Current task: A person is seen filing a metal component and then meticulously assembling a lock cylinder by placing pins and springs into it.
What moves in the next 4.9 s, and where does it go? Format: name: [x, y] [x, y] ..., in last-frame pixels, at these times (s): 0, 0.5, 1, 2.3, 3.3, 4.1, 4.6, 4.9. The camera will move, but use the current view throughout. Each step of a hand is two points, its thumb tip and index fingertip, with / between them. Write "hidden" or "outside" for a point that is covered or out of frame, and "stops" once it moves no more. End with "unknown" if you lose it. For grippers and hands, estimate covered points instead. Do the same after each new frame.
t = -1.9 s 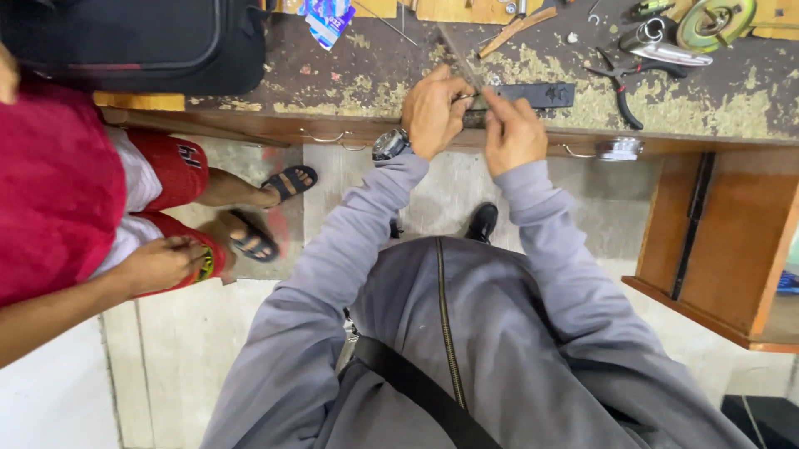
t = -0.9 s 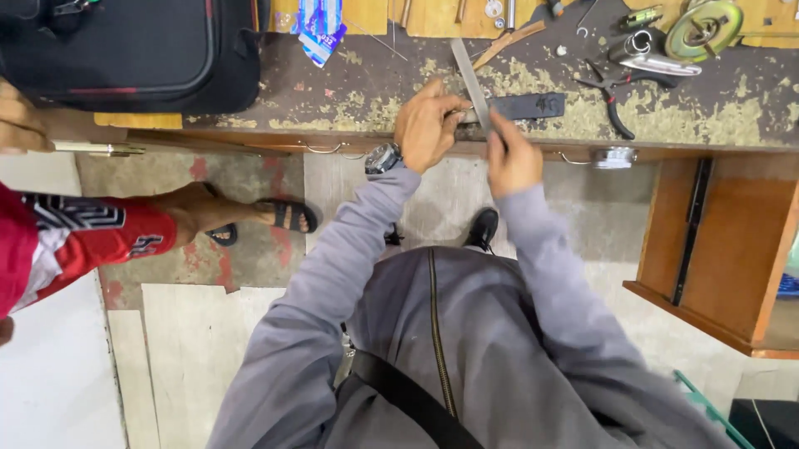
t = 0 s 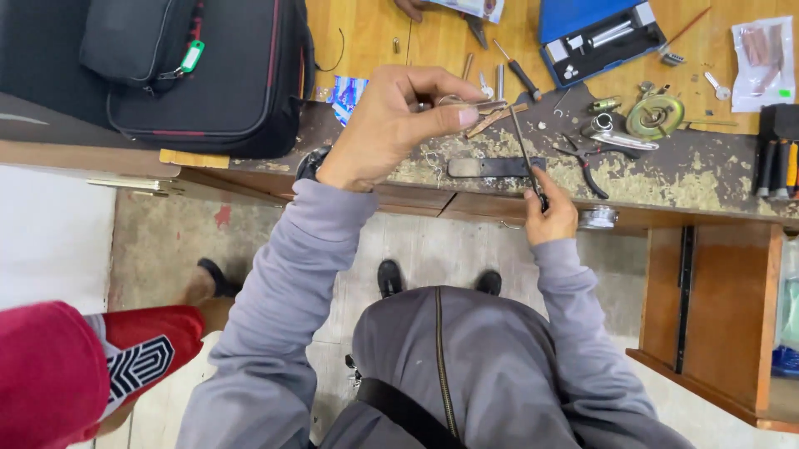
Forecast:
flat metal file with black handle: [526, 156] [520, 163] [480, 157] [504, 130] [513, 150] [474, 156] [492, 153] [471, 150]
silver key on a ring: [482, 106] [485, 113] [465, 166] [480, 165] [468, 159] [463, 167] stops
left hand: [477, 113]/[480, 103] [483, 123]/[486, 109] [463, 171]/[465, 165] [461, 175]/[470, 180] [470, 166]/[471, 158] [467, 168]/[467, 165] stops
right hand: [532, 194]/[536, 169] [527, 200]/[530, 179] [495, 184]/[491, 167] [509, 174]/[518, 149] [526, 181]/[525, 156] [485, 189]/[485, 165] [504, 181]/[502, 161] [479, 173]/[480, 155]

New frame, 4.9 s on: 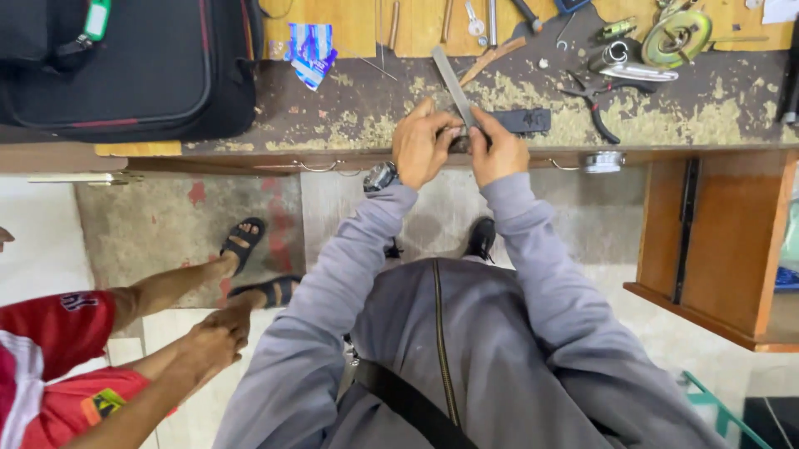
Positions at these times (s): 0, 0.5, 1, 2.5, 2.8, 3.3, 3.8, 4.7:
flat metal file with black handle: [462, 104] [484, 90] [526, 121] [480, 100] [464, 113] [461, 109] [465, 105] [459, 110]
silver key on a ring: [457, 127] [456, 116] [475, 70] [451, 124] stops
left hand: [457, 130]/[461, 126] [454, 121]/[456, 114] [473, 84]/[475, 68] [451, 128]/[456, 126] [459, 123]/[460, 123] stops
right hand: [473, 130]/[471, 109] [495, 135]/[499, 100] [531, 168]/[537, 135] [494, 131]/[492, 98] [484, 148]/[478, 123] [476, 122]/[466, 105] [483, 133]/[478, 112] [483, 149]/[471, 123]

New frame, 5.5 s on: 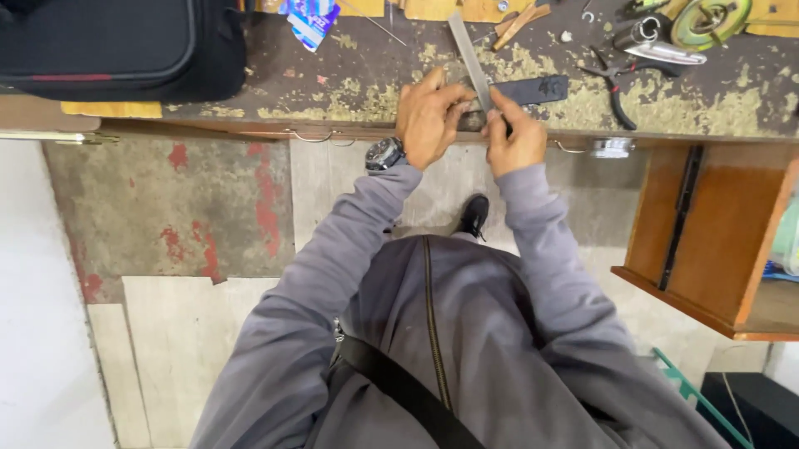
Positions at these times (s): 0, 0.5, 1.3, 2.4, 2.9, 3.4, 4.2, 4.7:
flat metal file with black handle: [478, 77] [493, 69] [507, 57] [503, 76] [501, 68] [517, 88] stops
silver key on a ring: [467, 100] [466, 99] [472, 89] [674, 50] [487, 99] [534, 47] outside outside
left hand: [471, 102]/[472, 102] [464, 101]/[471, 100] [464, 97]/[476, 86] [691, 63]/[669, 47] [496, 91]/[494, 79] outside outside outside
right hand: [496, 112]/[491, 90] [510, 112]/[506, 83] [523, 104]/[521, 71] [517, 108]/[507, 80] [488, 102]/[497, 77] [546, 56]/[544, 47] outside outside

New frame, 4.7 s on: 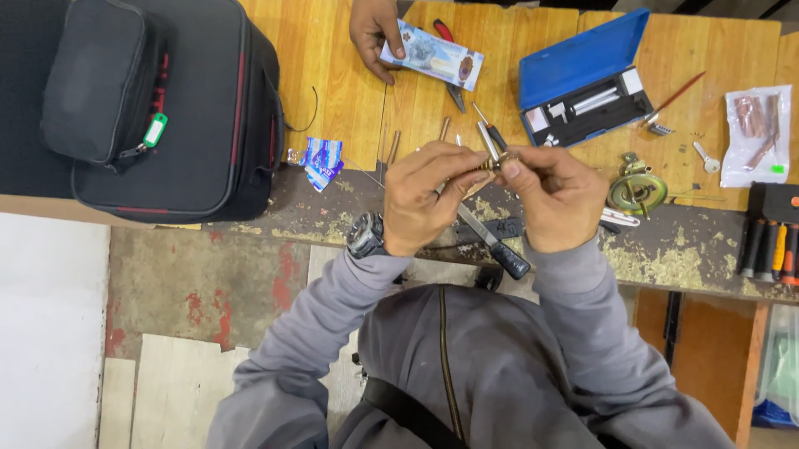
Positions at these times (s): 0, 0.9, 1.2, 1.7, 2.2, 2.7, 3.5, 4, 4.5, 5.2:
flat metal file with black handle: [481, 232] [481, 232] [481, 232] [481, 232] [481, 232] [481, 232] [481, 232] [481, 232] [476, 219] [450, 222]
silver key on a ring: [504, 158] [531, 175] [536, 174] [538, 167] [531, 166] [536, 160] [544, 217] [453, 223] [444, 230] [439, 234]
brass lock cylinder plug: [484, 165] [484, 173] [488, 176] [487, 169] [485, 165] [464, 154] [361, 121] [361, 127] hidden hidden
left hand: [484, 173]/[487, 160] [500, 189]/[498, 151] [506, 192]/[503, 164] [506, 184]/[503, 153] [503, 182]/[504, 154] [481, 174]/[485, 157] [358, 131]/[349, 118] [454, 236]/[463, 225] [439, 233]/[444, 229] [442, 232]/[446, 232]
right hand: [508, 163]/[511, 149] [529, 178]/[535, 160] [535, 175]/[539, 159] [528, 167]/[534, 148] [523, 170]/[526, 149] [549, 153]/[547, 153] [556, 216]/[558, 208] [443, 252]/[449, 237] [503, 242]/[492, 227] [470, 256]/[464, 234]

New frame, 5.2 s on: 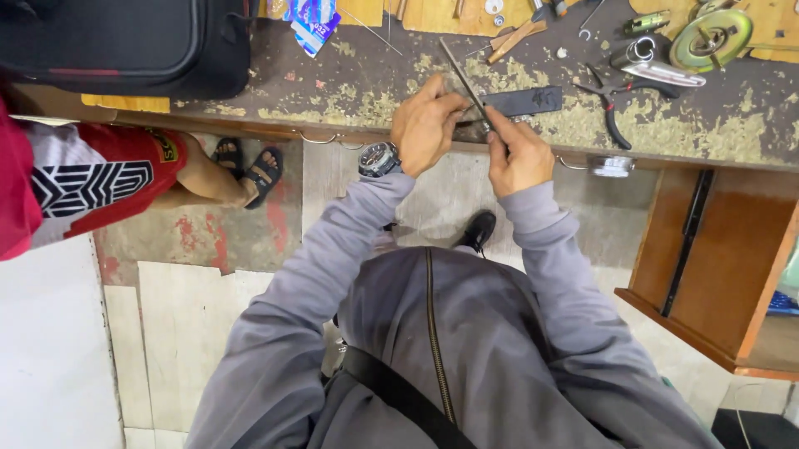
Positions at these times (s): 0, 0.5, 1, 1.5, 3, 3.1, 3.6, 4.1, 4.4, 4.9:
flat metal file with black handle: [472, 95] [487, 123] [477, 89] [487, 150] [471, 82] [476, 95] [508, 74] [507, 85] stops
silver key on a ring: [459, 110] [465, 111] [467, 107] [461, 104] hidden hidden [468, 89] [477, 37] [485, 50] [481, 48]
left hand: [463, 106]/[468, 107] [464, 107]/[468, 108] [463, 106]/[471, 107] [453, 100]/[447, 100] [464, 107]/[474, 108] [467, 108]/[470, 106] [467, 95]/[473, 84] [466, 49]/[476, 29] [475, 59]/[485, 37] [467, 57]/[478, 41]
right hand: [495, 136]/[489, 109] [510, 165]/[503, 139] [500, 123]/[495, 100] [507, 192]/[502, 167] [492, 117]/[491, 92] [499, 142]/[497, 114] [528, 124]/[524, 89] [526, 125]/[516, 94] stops

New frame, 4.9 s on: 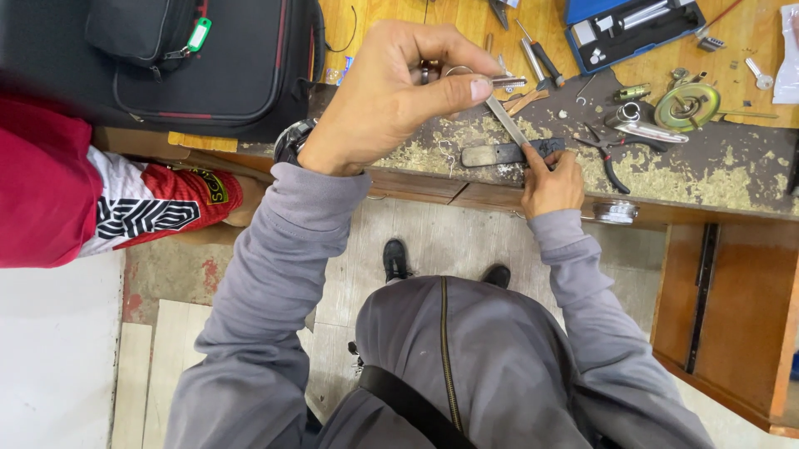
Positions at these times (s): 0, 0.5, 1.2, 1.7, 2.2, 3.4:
flat metal file with black handle: [517, 135] [506, 145] [499, 171] [491, 138] [507, 177] [481, 142]
silver key on a ring: [499, 82] [483, 150] [481, 154] [482, 152] [486, 154] [478, 157]
left hand: [491, 86]/[498, 79] [478, 155]/[480, 149] [481, 153]/[483, 153] stops
right hand: [535, 173]/[526, 144] [522, 177]/[518, 154] [513, 205]/[512, 184] [504, 174]/[507, 150] [514, 208]/[516, 190] [498, 178]/[492, 153]

